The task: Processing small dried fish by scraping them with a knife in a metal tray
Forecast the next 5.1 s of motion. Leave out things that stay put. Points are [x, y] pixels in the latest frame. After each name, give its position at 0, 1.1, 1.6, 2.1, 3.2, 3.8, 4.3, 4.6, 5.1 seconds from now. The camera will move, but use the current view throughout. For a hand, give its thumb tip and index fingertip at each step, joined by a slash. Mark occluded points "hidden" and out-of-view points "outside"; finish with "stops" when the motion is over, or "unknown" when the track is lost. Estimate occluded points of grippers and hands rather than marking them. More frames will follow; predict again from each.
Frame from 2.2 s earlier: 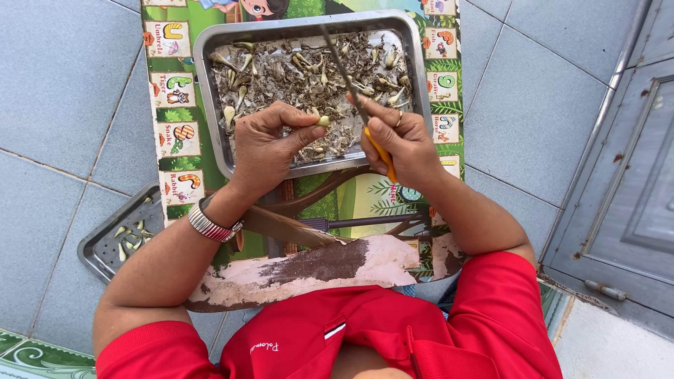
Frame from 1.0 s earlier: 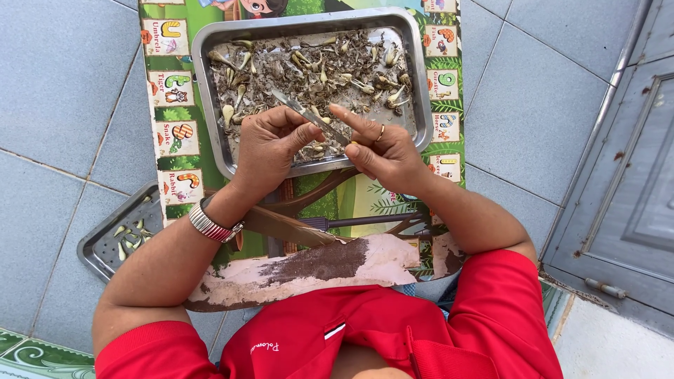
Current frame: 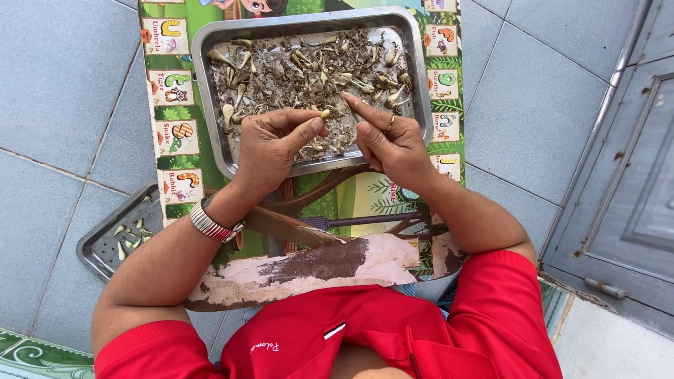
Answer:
orange-handled knife: [357, 118] [345, 131] [356, 123] [344, 130] [331, 124] [332, 118] [359, 120] [332, 127] [344, 130]
left hand: [324, 120]/[326, 115] [324, 124]/[322, 120] [321, 119]/[320, 113] [324, 123]/[325, 118] [324, 125]/[325, 131] [327, 126]/[329, 132] [329, 126]/[331, 125] [316, 120]/[320, 119] [325, 125]/[328, 126]
right hand: [360, 128]/[345, 101] [349, 140]/[337, 105] [362, 128]/[344, 102] [353, 138]/[337, 114] [351, 142]/[337, 120] [350, 137]/[341, 115] [361, 127]/[349, 101] [349, 143]/[335, 112] [356, 140]/[338, 117]

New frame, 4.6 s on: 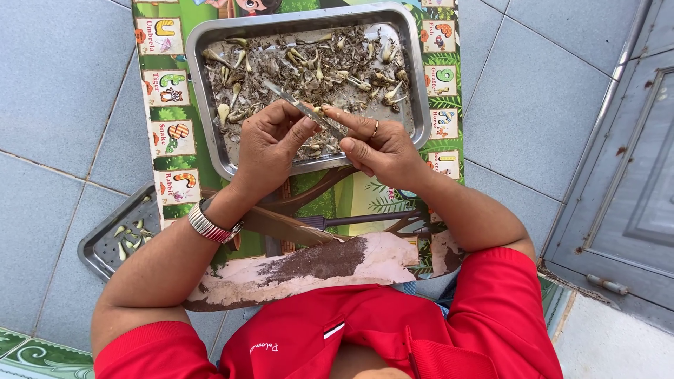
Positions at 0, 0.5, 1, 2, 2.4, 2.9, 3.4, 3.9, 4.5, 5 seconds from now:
orange-handled knife: [327, 126] [339, 129] [335, 130] [344, 139] [346, 142] [341, 130] [362, 133] [345, 128] [327, 130] [323, 138]
small pale bulb-shaped piece: [318, 111] [326, 123] [324, 126] [327, 131] [328, 137] [330, 136] [319, 117] [327, 122] [319, 129] [323, 131]
left hand: [311, 119]/[315, 118] [320, 124]/[323, 125] [319, 127]/[322, 131] [324, 131]/[326, 134] [324, 135]/[326, 137] [325, 137]/[325, 140] [316, 123]/[317, 120] [323, 127]/[323, 124] [317, 130]/[316, 134] [321, 137]/[322, 140]
right hand: [345, 142]/[330, 111] [352, 138]/[332, 116] [350, 143]/[334, 119] [353, 143]/[335, 122] [356, 143]/[339, 126] [361, 136]/[346, 124] [357, 139]/[343, 96] [353, 134]/[337, 112] [344, 146]/[331, 117] [344, 148]/[330, 118]

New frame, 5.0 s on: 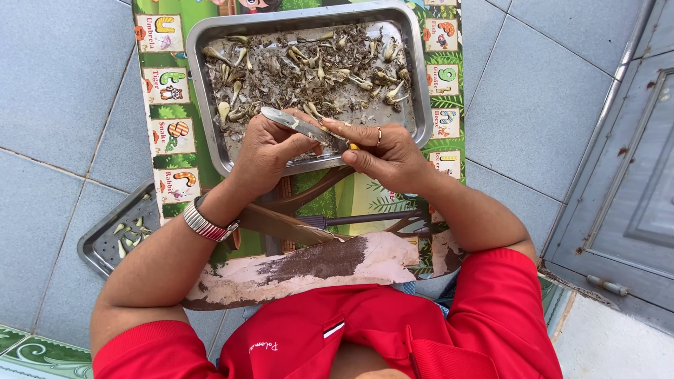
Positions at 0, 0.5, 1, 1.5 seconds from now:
right hand: [346, 147]/[332, 117] [343, 152]/[328, 118] [347, 154]/[333, 127] [348, 157]/[335, 133]

